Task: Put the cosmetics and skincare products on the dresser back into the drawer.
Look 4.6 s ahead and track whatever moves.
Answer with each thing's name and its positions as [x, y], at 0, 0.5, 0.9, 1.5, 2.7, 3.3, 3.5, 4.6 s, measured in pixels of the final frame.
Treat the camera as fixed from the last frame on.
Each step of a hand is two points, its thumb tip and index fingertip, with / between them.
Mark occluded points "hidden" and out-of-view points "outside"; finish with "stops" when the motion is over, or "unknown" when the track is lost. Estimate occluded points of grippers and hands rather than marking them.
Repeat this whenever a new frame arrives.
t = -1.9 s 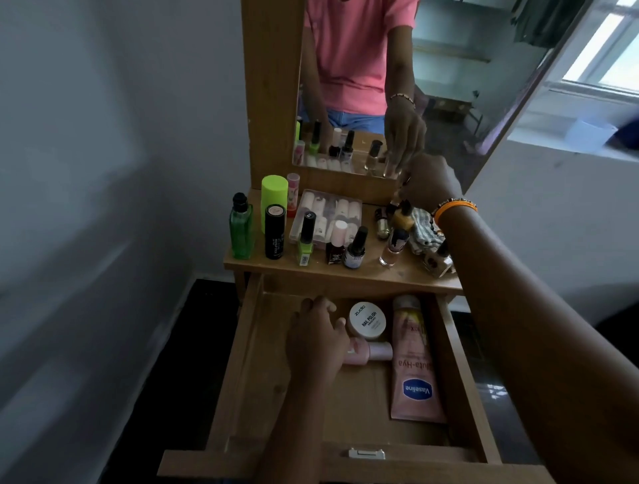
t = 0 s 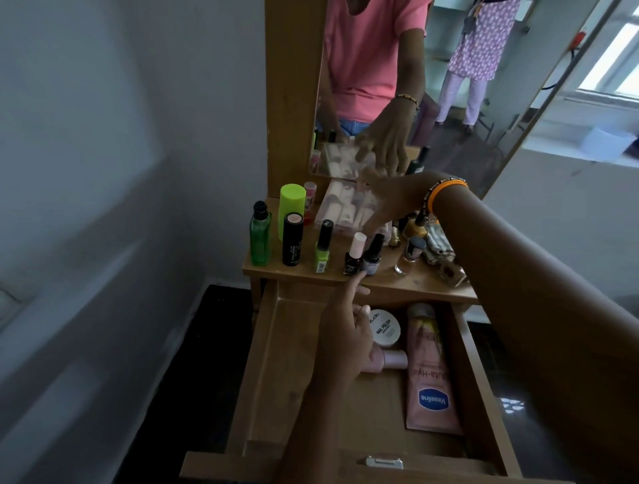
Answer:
clear plastic case of lipsticks: [349, 208] [386, 190] [405, 352] [378, 420] [366, 411] [386, 415] stops
slim pink bottle: [381, 359] [381, 359] [381, 359] [381, 359] [365, 342] [369, 342] [370, 343] [337, 343]
left hand: [366, 305]/[367, 265] [365, 305]/[374, 279] [321, 308]/[350, 318] [352, 386]/[337, 367] [334, 380]/[323, 353] [347, 405]/[341, 345] [351, 382]/[329, 337] [336, 360]/[311, 315]
right hand: [359, 237]/[355, 182] [395, 216]/[390, 163] [443, 402]/[401, 315] [393, 452]/[367, 385] [395, 349]/[390, 335] [408, 347]/[401, 333] [406, 344]/[398, 323] [397, 351]/[372, 315]

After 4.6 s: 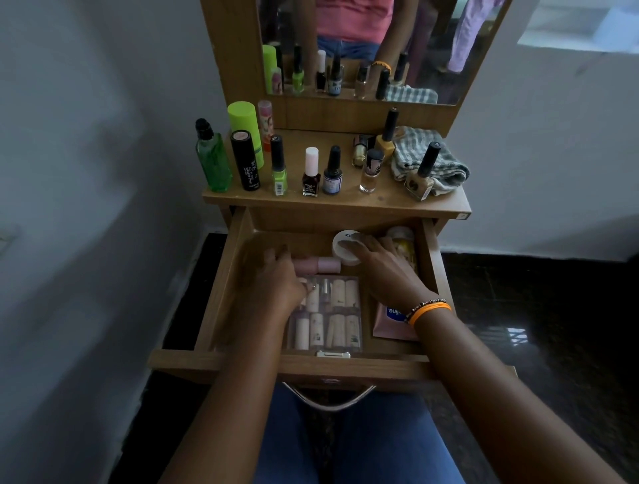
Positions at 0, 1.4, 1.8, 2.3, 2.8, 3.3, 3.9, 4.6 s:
slim pink bottle: [308, 265] [334, 265] stops
round white jar: [348, 245] [364, 246] stops
lime green nail polish with black cap: [279, 167] [279, 167] [279, 147] [251, 313] [238, 328] [232, 331] stops
dark nail polish with white cap: [310, 172] [310, 172] [313, 177] [280, 324] [257, 329] [253, 333] stops
clear nail polish with dark cap: [370, 171] [370, 171] [370, 171] [370, 171] [370, 171] [370, 171] [370, 171] [378, 160]
left hand: [307, 280]/[284, 242] [270, 170]/[265, 146] [281, 139]/[278, 126] [255, 295]/[260, 288] [238, 324]/[244, 305] [226, 231]/[225, 227] [350, 147]/[353, 128] [378, 145]/[374, 142]
right hand: [367, 269]/[343, 238] [331, 144]/[316, 130] [311, 157]/[303, 142] [280, 318]/[271, 315] [258, 332]/[244, 325] [260, 234]/[251, 224] [429, 115]/[401, 100] [412, 121]/[400, 117]

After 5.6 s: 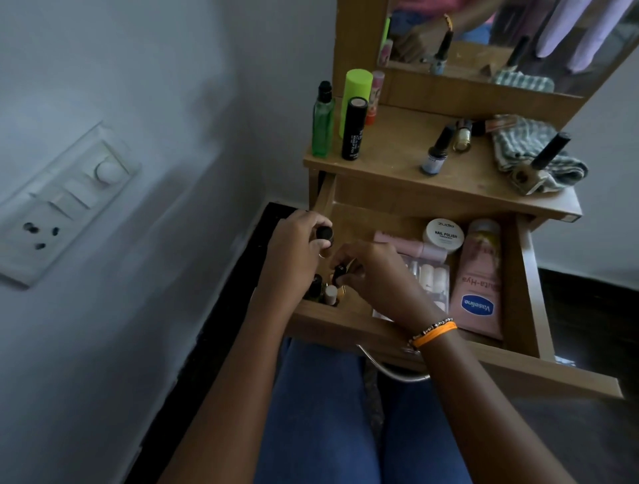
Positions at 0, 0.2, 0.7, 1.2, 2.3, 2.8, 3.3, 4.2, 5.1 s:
clear nail polish with dark cap: [323, 237] [324, 241] [317, 230] [349, 263] hidden hidden [330, 282] stops
yellow nail polish with tall black cap: [340, 280] [341, 281] [319, 265] hidden hidden hidden [321, 267] stops
pale blue nail polish with black cap: [437, 152] [437, 152] [437, 152] [437, 152] [437, 152] [413, 165] [337, 219] [336, 220] [332, 239]
square beige nail polish with long black cap: [537, 167] [537, 167] [537, 167] [537, 167] [545, 159] [485, 179] [346, 256] [338, 239] [334, 263]
left hand: [324, 237]/[330, 220] [320, 239]/[330, 223] [316, 232]/[322, 214] [326, 239]/[330, 225] [438, 162]/[426, 145] [423, 157]/[428, 155] [341, 217]/[345, 209] [338, 217]/[343, 204] [340, 223]/[342, 227]
right hand: [340, 281]/[330, 269] [343, 279]/[328, 271] [327, 264]/[321, 252] [346, 270]/[346, 255] [536, 156]/[566, 137] [469, 170]/[479, 174] [338, 251]/[348, 249] [338, 238]/[331, 219] [433, 144]/[421, 140]

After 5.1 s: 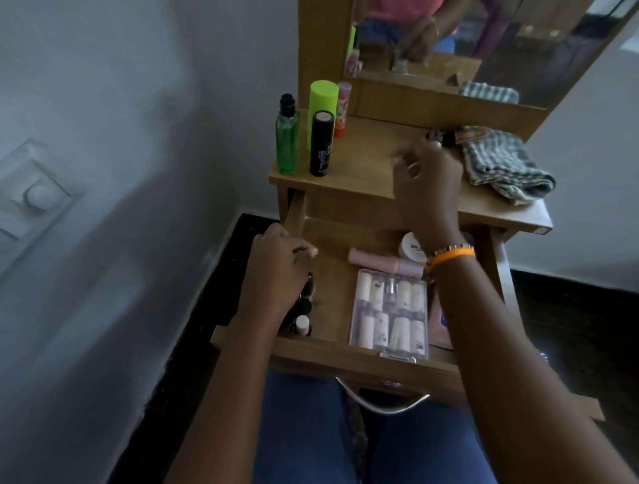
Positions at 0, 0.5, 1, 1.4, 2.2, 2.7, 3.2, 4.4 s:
small gold nail polish: [433, 140] [374, 184] [315, 254] [329, 255] [323, 257] [316, 269] stops
peach cosmetic bottle with black cap: [463, 137] [463, 137] [463, 137] [463, 137] [463, 137] [463, 137] [463, 137] [315, 235]
left hand: [311, 244]/[313, 247] [294, 244]/[307, 246] [293, 246]/[307, 240] [295, 247]/[307, 243] [294, 248]/[305, 244] [290, 246]/[308, 245] [311, 242]/[322, 245] [282, 237]/[295, 232]
right hand: [403, 160]/[391, 155] [372, 182]/[375, 171] [317, 246]/[330, 242] [316, 271]/[321, 252] [322, 274]/[316, 256] [323, 281]/[312, 263] [349, 251]/[338, 246] [321, 245]/[317, 235]

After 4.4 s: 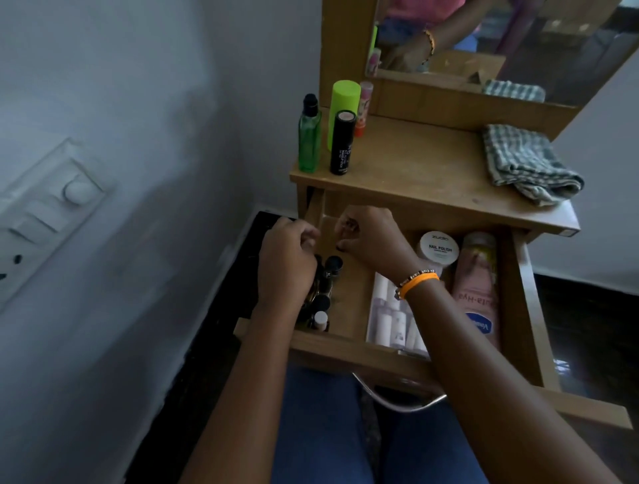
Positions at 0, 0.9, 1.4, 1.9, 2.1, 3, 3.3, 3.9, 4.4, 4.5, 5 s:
black makeup stick with pale top: [341, 143] [341, 143] [361, 149] [340, 245] [337, 247] [330, 247] stops
neon green cylindrical bottle: [343, 104] [343, 104] [343, 104] [343, 104] [343, 104] [343, 104] [343, 113] [363, 227] [330, 210] stops
translucent green bottle with black cap: [309, 135] [309, 135] [309, 135] [309, 135] [309, 135] [309, 135] [309, 136] [304, 144] [306, 178] [308, 179] [355, 210]
left hand: [303, 234]/[315, 229] [311, 239]/[318, 235] [303, 237]/[321, 232] [304, 237]/[321, 225] [311, 235]/[323, 228] [316, 191]/[300, 172] [327, 157]/[305, 127] [305, 159]/[299, 154] [297, 192]/[289, 177] [300, 192]/[291, 178] [337, 217]/[340, 194]
right hand: [340, 243]/[337, 233] [338, 209]/[335, 209] [345, 155]/[360, 143] [345, 256]/[340, 236] [349, 258]/[341, 240] [349, 128]/[367, 95] [333, 114]/[361, 86] [354, 229]/[371, 204] [348, 222]/[349, 207] [352, 223]/[354, 213] [345, 225]/[354, 204]

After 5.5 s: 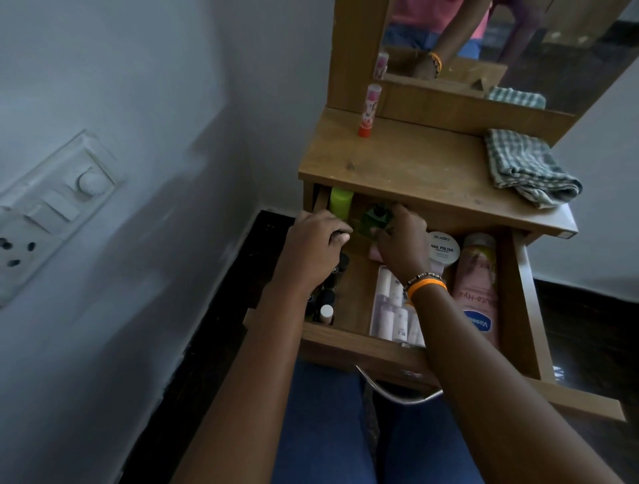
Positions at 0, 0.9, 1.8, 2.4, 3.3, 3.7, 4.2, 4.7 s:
black makeup stick with pale top: [335, 243] [335, 243] [335, 243] [335, 243] [337, 240] [332, 239] [333, 230] [327, 230]
translucent green bottle with black cap: [375, 221] [361, 216] [357, 212] stops
pink lip balm with orange base: [369, 111] [369, 111] [369, 111] [373, 125] [356, 240] [349, 252] [351, 247] [341, 244]
left hand: [344, 231]/[350, 226] [347, 229]/[349, 218] [343, 220]/[349, 215] [309, 211]/[323, 210] [353, 235]/[344, 228] [342, 229]/[343, 229] [339, 232]/[340, 217] [328, 229]/[334, 211]
right hand: [378, 228]/[385, 210] [364, 217]/[371, 219] [360, 222]/[363, 225] [358, 130]/[365, 131] [355, 248]/[354, 245] [354, 256]/[346, 246] [357, 254]/[350, 251] [348, 253]/[341, 245]

